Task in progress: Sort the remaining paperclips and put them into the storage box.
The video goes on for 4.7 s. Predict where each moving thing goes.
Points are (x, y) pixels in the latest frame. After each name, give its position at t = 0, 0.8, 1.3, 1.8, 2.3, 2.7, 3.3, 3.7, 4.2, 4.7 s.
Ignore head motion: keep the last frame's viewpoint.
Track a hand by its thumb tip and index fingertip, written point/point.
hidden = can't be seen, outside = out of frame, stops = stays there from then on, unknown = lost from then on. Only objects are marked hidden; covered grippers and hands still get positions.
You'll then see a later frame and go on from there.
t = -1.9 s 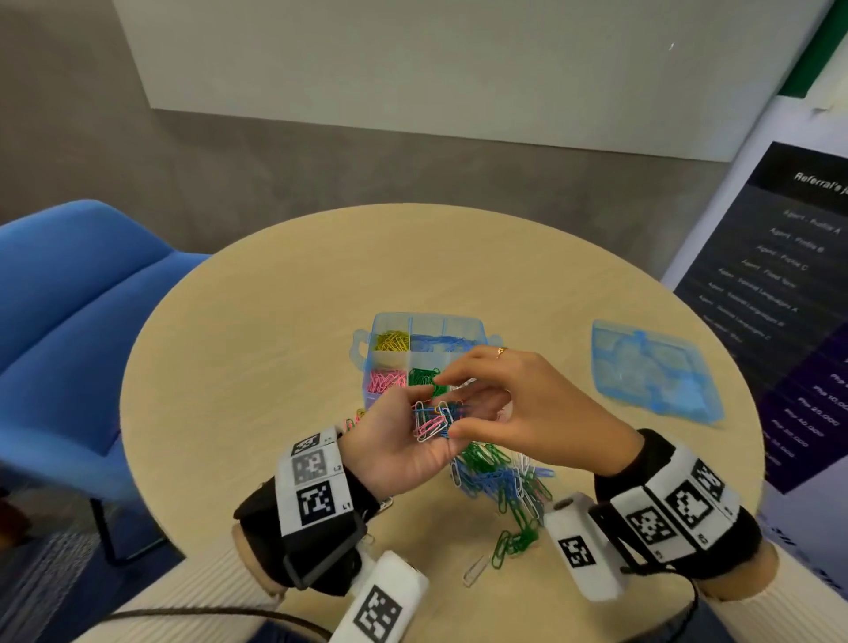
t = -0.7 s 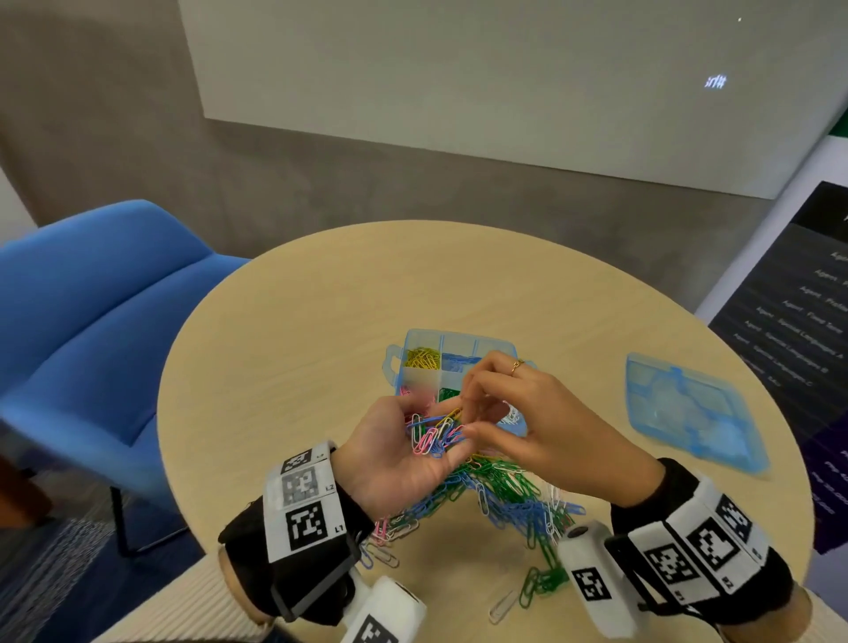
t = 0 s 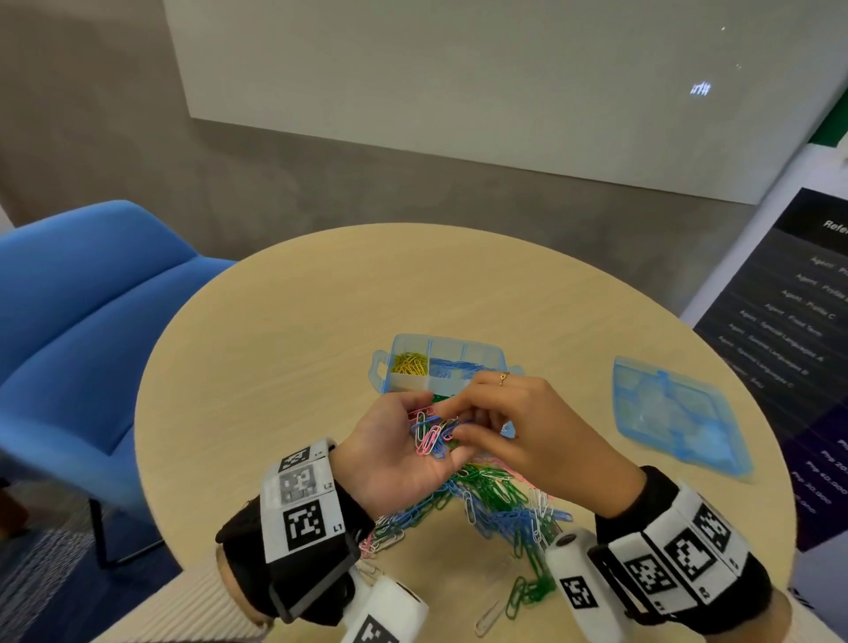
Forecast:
handful of mixed paperclips: (431, 435) (441, 431) (436, 431) (436, 434) (430, 430) (429, 430) (417, 419) (416, 417) (421, 418) (425, 419)
left hand: (439, 404)/(473, 408) (455, 397)/(502, 404) (446, 397)/(500, 404) (453, 404)/(490, 407) (444, 399)/(481, 404) (441, 392)/(472, 390) (437, 398)/(432, 405) (434, 404)/(428, 410) (450, 419)/(482, 414) (440, 394)/(469, 390)
right hand: (451, 429)/(439, 418) (478, 392)/(474, 396) (458, 421)/(452, 419) (450, 420)/(457, 429) (440, 421)/(449, 426) (440, 394)/(449, 399) (429, 436)/(420, 430) (421, 431)/(418, 429) (423, 430)/(420, 432) (439, 394)/(435, 405)

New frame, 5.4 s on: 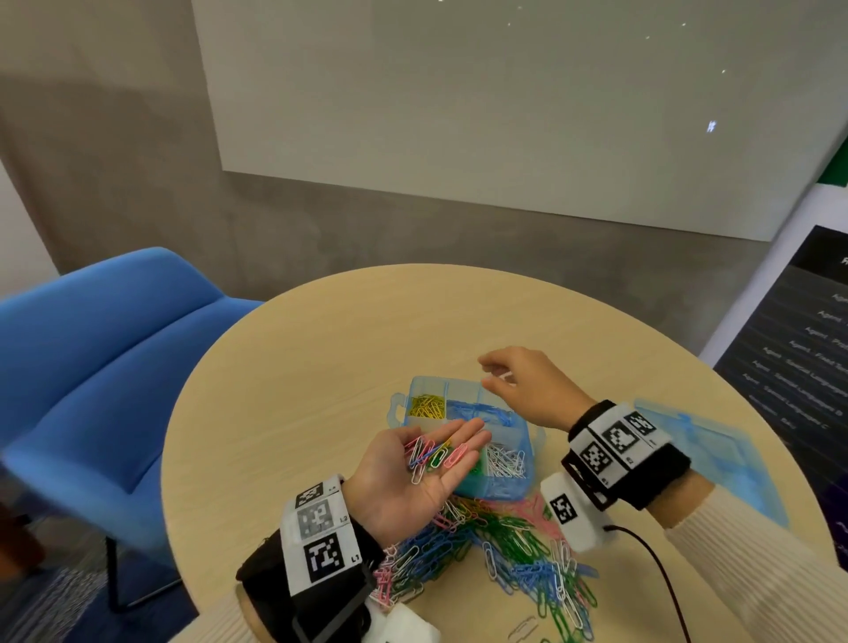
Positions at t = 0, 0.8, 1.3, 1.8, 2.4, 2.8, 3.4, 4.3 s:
handful of mixed paperclips: (429, 456) (420, 457) (419, 456) (419, 455) (413, 453) (408, 461) (409, 462) (368, 433)
blue paperclip: hidden (419, 437) (440, 423) (457, 407) hidden hidden hidden hidden
few pink paperclips: hidden hidden hidden hidden hidden hidden (409, 452) (438, 396)
left hand: (429, 428)/(476, 429) (429, 425)/(464, 425) (434, 426)/(460, 409) (414, 421)/(467, 425) (415, 420)/(465, 429) (411, 423)/(435, 430) (388, 415)/(447, 422) (346, 409)/(397, 400)
right hand: (481, 376)/(477, 359) (433, 436)/(432, 433) (446, 417)/(435, 403) (467, 406)/(456, 406) (447, 431)/(453, 433) (415, 458)/(420, 454) (406, 453)/(407, 450) (446, 388)/(428, 387)

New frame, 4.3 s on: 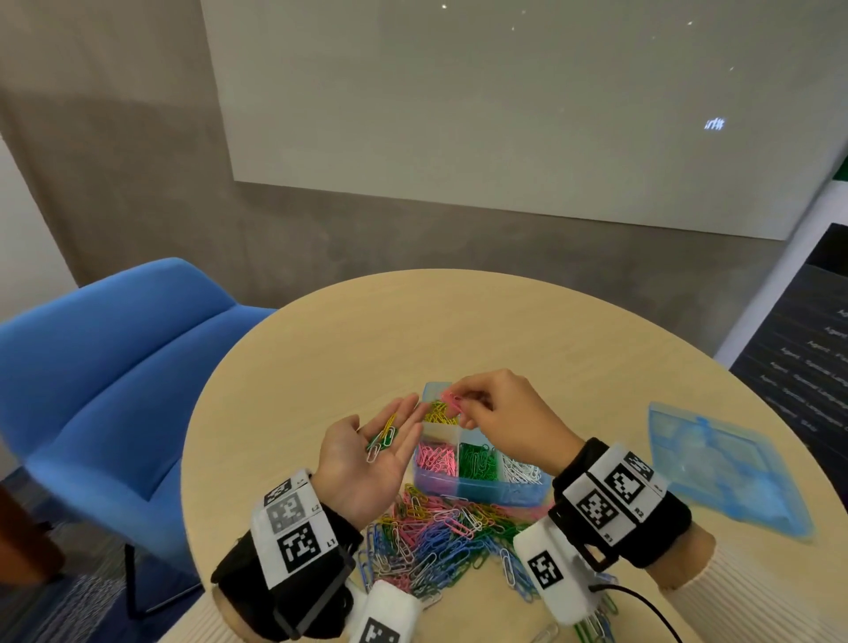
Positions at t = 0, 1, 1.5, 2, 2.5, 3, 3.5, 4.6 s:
handful of mixed paperclips: (383, 439) (398, 458) (418, 442) (417, 440) (421, 432) (410, 426) (407, 428) (397, 427)
few white and green paperclips: hidden hidden (429, 428) (484, 410) (509, 436) (485, 425) (496, 421) hidden
left hand: (361, 415)/(412, 406) (375, 403)/(444, 413) (392, 408)/(451, 417) (401, 416)/(453, 419) (405, 410)/(457, 412) (394, 405)/(446, 401) (395, 406)/(444, 401) (387, 404)/(438, 398)
right hand: (460, 394)/(442, 393) (404, 446)/(393, 448) (424, 412)/(422, 419) (484, 401)/(469, 400) (496, 417)/(497, 423) (480, 411)/(480, 419) (492, 410)/(498, 415) (465, 467)/(470, 451)

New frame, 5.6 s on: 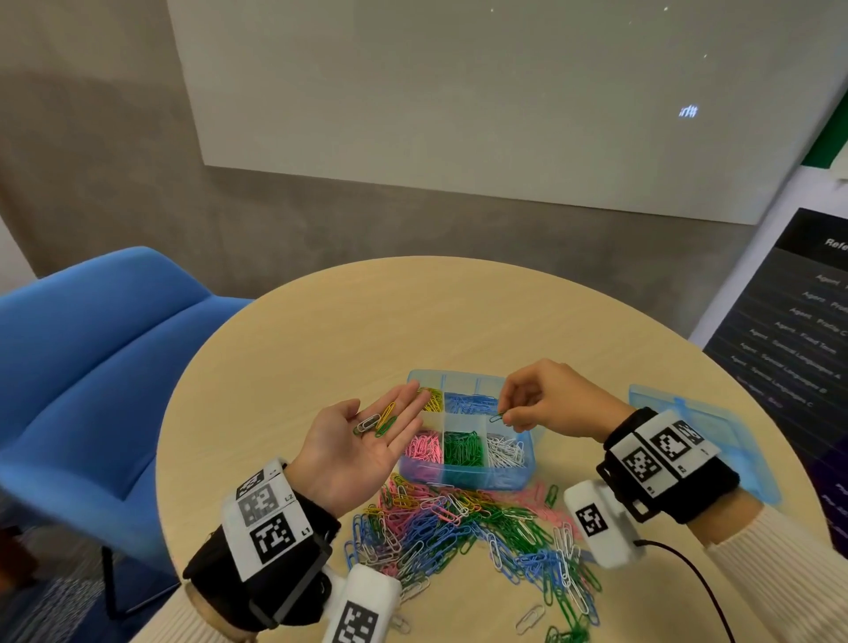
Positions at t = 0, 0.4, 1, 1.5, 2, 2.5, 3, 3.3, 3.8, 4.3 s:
handful of mixed paperclips: (376, 422) (378, 423) (411, 435) (396, 425) (404, 431) (390, 424) (396, 426) (396, 427) (409, 436) (401, 428)
green paperclip: hidden hidden hidden hidden hidden (458, 400) (475, 414) (463, 425) hidden hidden
left hand: (362, 401)/(414, 393) (366, 399)/(417, 392) (396, 390)/(463, 412) (373, 396)/(425, 407) (387, 382)/(461, 403) (362, 398)/(411, 398) (372, 397)/(421, 396) (373, 397)/(421, 394) (390, 406)/(438, 408) (386, 398)/(427, 395)
right hand: (504, 418)/(504, 416) (484, 403)/(486, 407) (425, 447)/(420, 440) (451, 404)/(450, 399) (411, 425)/(406, 422) (460, 395)/(459, 404) (476, 402)/(473, 415) (464, 415)/(464, 420) (502, 400)/(501, 410) (533, 441)/(530, 420)

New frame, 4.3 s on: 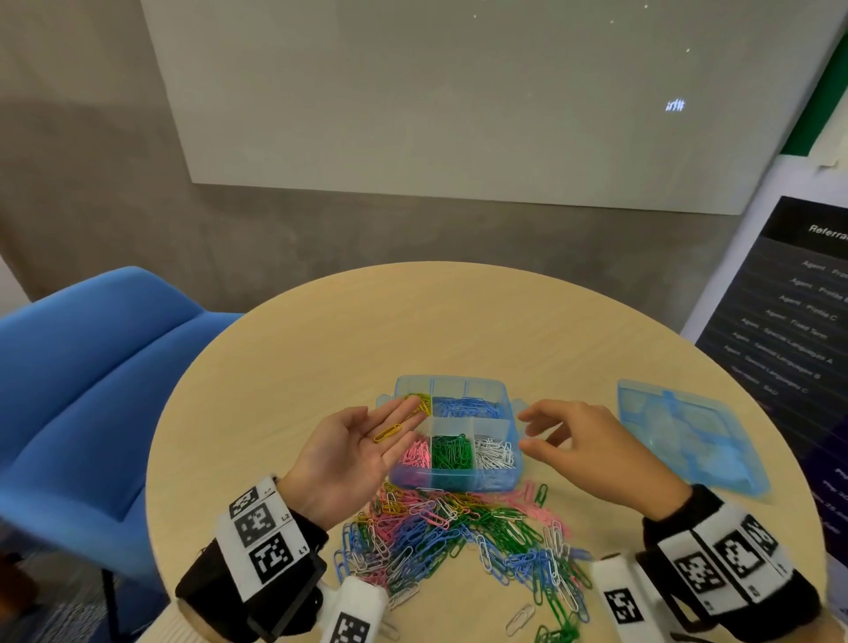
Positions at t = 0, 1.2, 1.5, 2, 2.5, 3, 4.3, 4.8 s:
bunch of green, pink and blue paperclips: hidden hidden hidden (428, 492) (435, 471) (473, 434) (499, 385) (503, 397)
left hand: (371, 405)/(412, 400) (444, 531)/(447, 491) (445, 557)/(437, 495) (437, 498)/(410, 496) (449, 466)/(425, 479) (476, 418)/(480, 421) (496, 353)/(497, 354) (491, 340)/(496, 342)
right hand: (518, 440)/(516, 420) (528, 422)/(532, 398) (493, 454)/(487, 437) (494, 457)/(491, 454) (497, 458)/(495, 463) (519, 406)/(495, 433) (515, 366)/(475, 360) (515, 364)/(471, 363)

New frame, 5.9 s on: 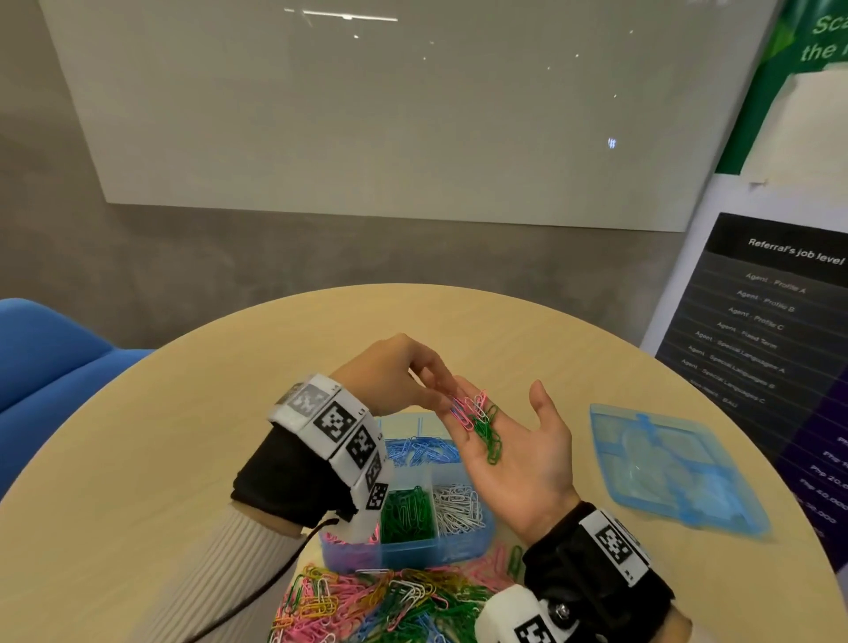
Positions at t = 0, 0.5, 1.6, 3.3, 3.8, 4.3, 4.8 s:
bunch of green, pink and blue paperclips: (480, 422) (475, 428) (478, 426) (502, 413) (489, 419) (479, 422) (474, 427)
left hand: (450, 400)/(456, 391) (450, 410)/(437, 410) (445, 391)/(430, 389) unknown
right hand: (528, 379)/(452, 387) (515, 371)/(449, 383) (511, 377)/(455, 385) (534, 374)/(479, 371) (518, 378)/(462, 377) (518, 378)/(437, 385) (513, 379)/(432, 384)

